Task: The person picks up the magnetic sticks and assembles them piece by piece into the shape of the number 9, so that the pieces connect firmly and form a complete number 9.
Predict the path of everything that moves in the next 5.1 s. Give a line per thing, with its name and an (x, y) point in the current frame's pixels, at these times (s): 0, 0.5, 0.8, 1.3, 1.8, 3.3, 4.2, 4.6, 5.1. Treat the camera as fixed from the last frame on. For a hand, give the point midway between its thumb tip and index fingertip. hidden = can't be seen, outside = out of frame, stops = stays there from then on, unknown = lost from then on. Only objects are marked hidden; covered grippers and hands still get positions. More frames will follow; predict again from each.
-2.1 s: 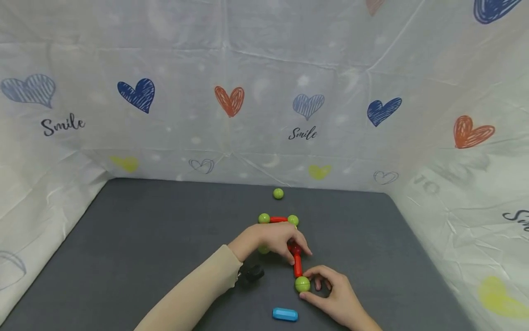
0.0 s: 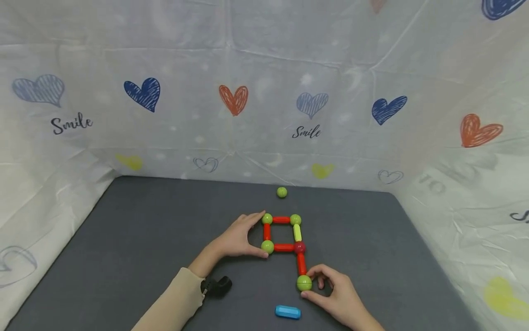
blue magnetic stick: (288, 312) (288, 312) (288, 312) (288, 312) (288, 312) (286, 305) (284, 287) stops
left hand: (265, 233) (265, 232) (265, 232) (266, 232) (258, 224) (286, 308) (283, 290) stops
right hand: (301, 285) (303, 281) (306, 253) (294, 231) stops

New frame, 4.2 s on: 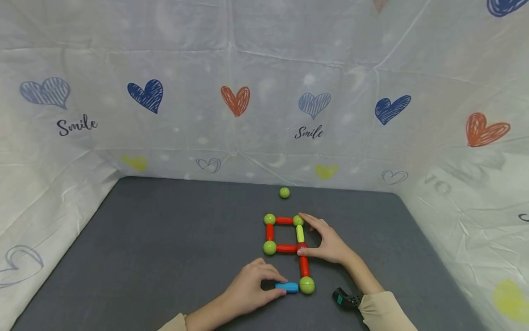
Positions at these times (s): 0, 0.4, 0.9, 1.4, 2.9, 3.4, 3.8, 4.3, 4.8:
green magnetic ball: (284, 193) (284, 193) (284, 193) (284, 193) (283, 191) (273, 199) (264, 241) (264, 280) (267, 283)
left hand: (286, 291) (287, 289) (287, 289) (279, 230) (283, 190) (275, 200) (265, 241) (266, 282) (268, 285)

